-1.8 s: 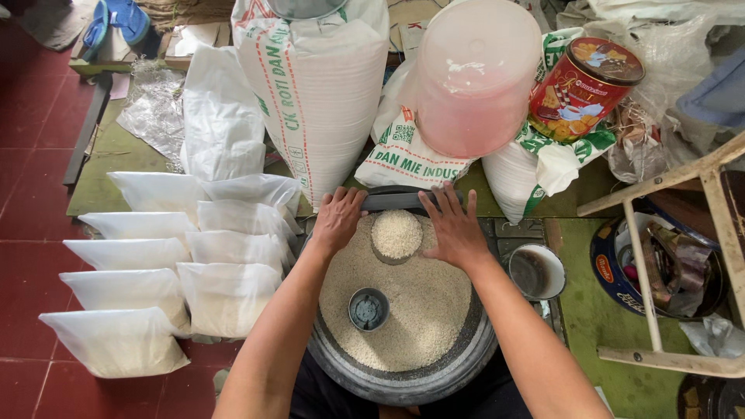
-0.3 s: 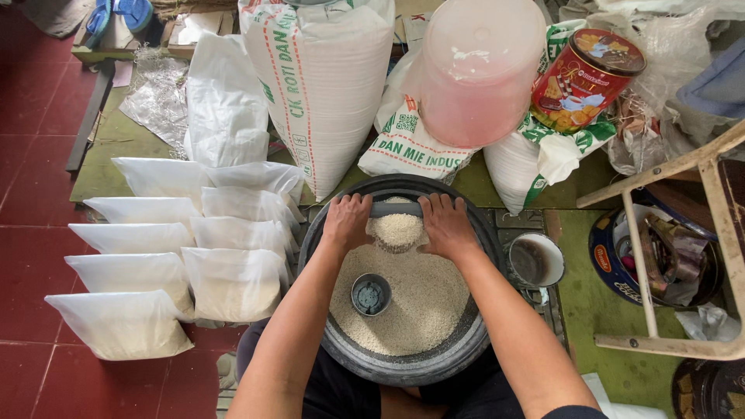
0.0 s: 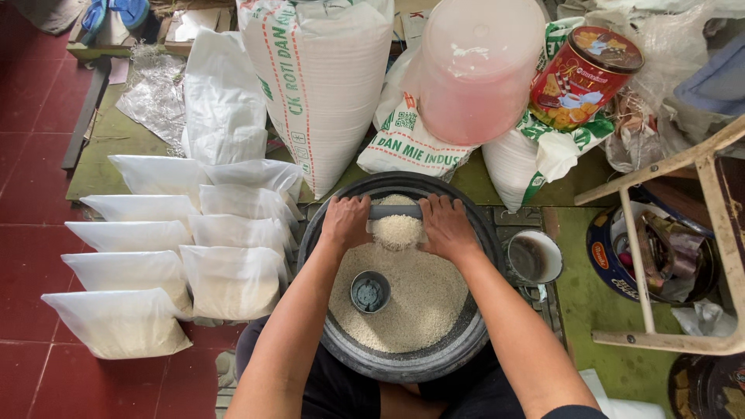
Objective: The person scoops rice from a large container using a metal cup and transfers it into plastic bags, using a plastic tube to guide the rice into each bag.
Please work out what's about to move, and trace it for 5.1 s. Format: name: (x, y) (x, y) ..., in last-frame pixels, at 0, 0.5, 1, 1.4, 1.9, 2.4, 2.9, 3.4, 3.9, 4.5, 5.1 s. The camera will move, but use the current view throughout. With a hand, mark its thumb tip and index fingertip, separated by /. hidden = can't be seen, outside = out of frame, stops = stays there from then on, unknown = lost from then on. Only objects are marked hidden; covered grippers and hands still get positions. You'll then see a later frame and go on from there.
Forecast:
gray plastic tube: (396, 212) (395, 221) (395, 228) (400, 232) (237, 222) (245, 233) (246, 242) stops
left hand: (372, 240)/(364, 208) (378, 243)/(359, 225) (378, 243)/(359, 232) (350, 240)/(347, 235) (246, 250)/(231, 259) (236, 257)/(234, 249) (322, 241)/(316, 244) (339, 263)/(327, 261) (337, 261)/(328, 258) (337, 264)/(326, 261) (355, 268)/(345, 250)
right hand: (416, 246)/(425, 201) (419, 236)/(424, 206) (421, 244)/(425, 208) (446, 237)/(448, 228) (434, 309)/(448, 314) (438, 302)/(448, 308) (502, 302)/(509, 294) outside outside outside outside

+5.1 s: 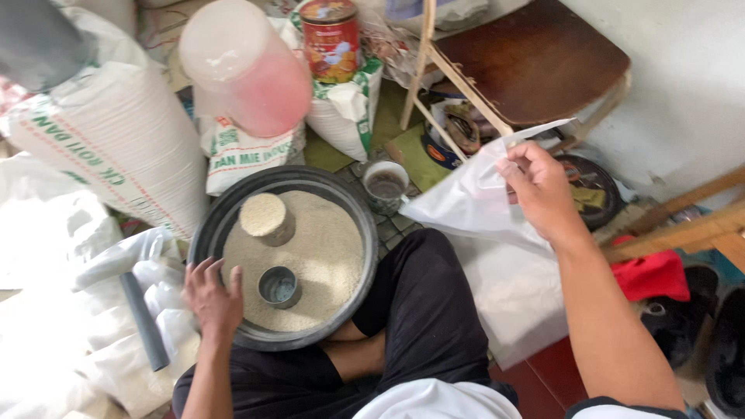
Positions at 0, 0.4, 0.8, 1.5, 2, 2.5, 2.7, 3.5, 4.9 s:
translucent plastic bag: (483, 192) (275, 214) (225, 253) (236, 201) (285, 262) (280, 245) (228, 203) (206, 152) (234, 178)
left hand: (239, 269)/(223, 261) (333, 284)/(283, 254) (258, 289)/(249, 276) (246, 257)/(220, 259) (307, 255)/(287, 248) (251, 238)/(250, 241) (214, 215)/(203, 224) (211, 219)/(209, 218) (266, 241)/(236, 210)
right hand: (502, 163)/(506, 162) (320, 140)/(323, 144) (279, 153)/(278, 163) (258, 200)/(269, 189) (303, 239)/(309, 240) (306, 243)/(319, 238) (280, 187)/(293, 188) (279, 180)/(279, 177) (278, 240)/(274, 186)

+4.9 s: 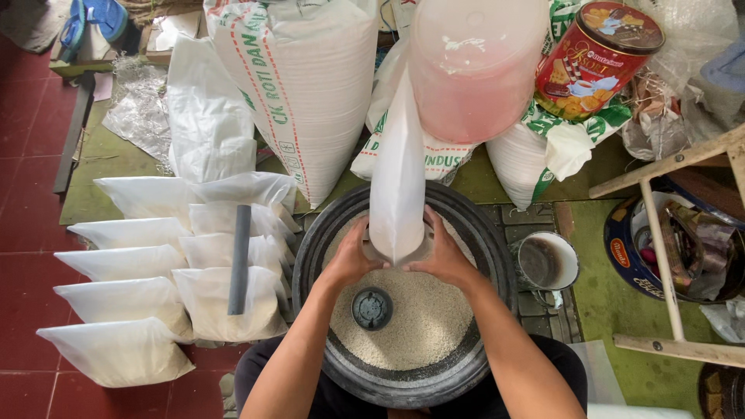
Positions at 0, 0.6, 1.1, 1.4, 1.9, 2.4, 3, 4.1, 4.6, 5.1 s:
large metal measuring cup: (396, 240) (415, 282) (448, 347) (445, 372) (428, 306) (441, 318) (546, 258) (571, 278) stops
translucent plastic bag: (397, 186) (414, 199) (438, 300) (418, 348) (435, 352) (450, 388) (444, 414) (425, 329) (424, 289) (423, 282)
left hand: (390, 266)/(375, 214) (410, 295)/(392, 248) (408, 305)/(437, 294) (395, 310)/(440, 308) (365, 290)/(423, 321) (459, 341)/(411, 249) (421, 303)/(387, 212) (427, 346)/(417, 285) (349, 244)/(346, 242) (339, 175)/(340, 169)
right hand: (403, 276)/(428, 210) (407, 289)/(434, 242) (446, 331)/(471, 289) (439, 385)/(451, 287) (446, 268)/(434, 259) (454, 278)/(444, 258) (506, 280)/(583, 214) (454, 413)/(426, 375) (517, 343)/(504, 346) (508, 313)/(523, 318)

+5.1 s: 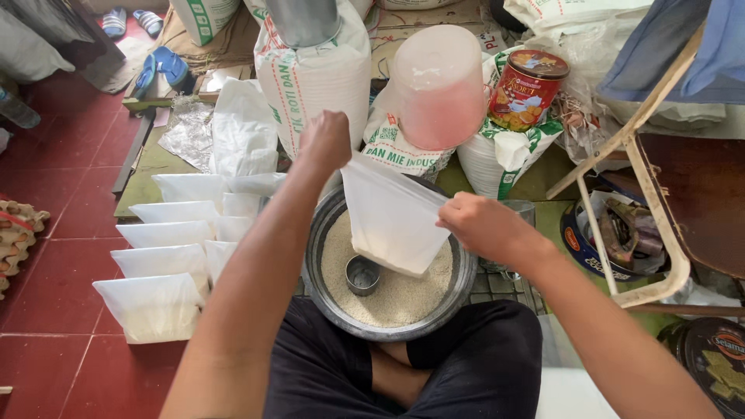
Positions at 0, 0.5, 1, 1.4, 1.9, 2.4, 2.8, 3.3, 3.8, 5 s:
translucent plastic bag: (393, 216) (399, 213) (404, 215) (405, 213) (412, 213) (420, 229) (408, 226) (398, 198) (389, 225) (403, 208)
left hand: (337, 148)/(338, 145) (342, 157)/(341, 158) (358, 168)/(350, 162) (369, 144)/(348, 156) (371, 230)/(366, 182) (382, 246)/(380, 231) (357, 225)/(353, 229) (357, 216)/(351, 217) (345, 219)/(343, 217) (352, 207)/(356, 211)
right hand: (446, 221)/(456, 224) (456, 193)/(467, 193) (474, 196)/(480, 196) (474, 190)/(477, 191) (465, 198)/(468, 195) (467, 237)/(464, 230) (472, 206)/(476, 212) (450, 173)/(459, 174) (432, 209)/(446, 218) (445, 220)/(442, 224)

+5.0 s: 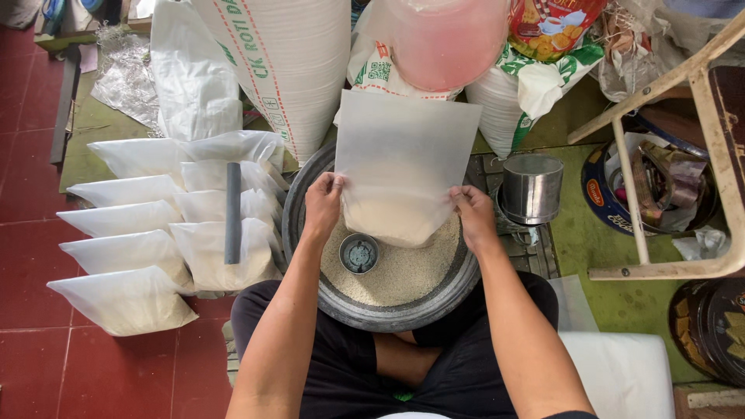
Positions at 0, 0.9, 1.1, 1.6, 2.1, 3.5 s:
translucent plastic bag: (403, 172) (395, 193) (395, 205) (390, 203) (405, 197) (369, 180)
left hand: (340, 178)/(346, 181) (354, 209)/(350, 189) (351, 205)/(350, 205) (332, 185)/(327, 182) (326, 167)/(323, 170) (260, 146)/(264, 155)
right hand: (454, 188)/(451, 192) (430, 224)/(439, 200) (432, 224)/(438, 217) (419, 186)/(429, 190) (475, 156)/(483, 165) (447, 129)/(453, 135)

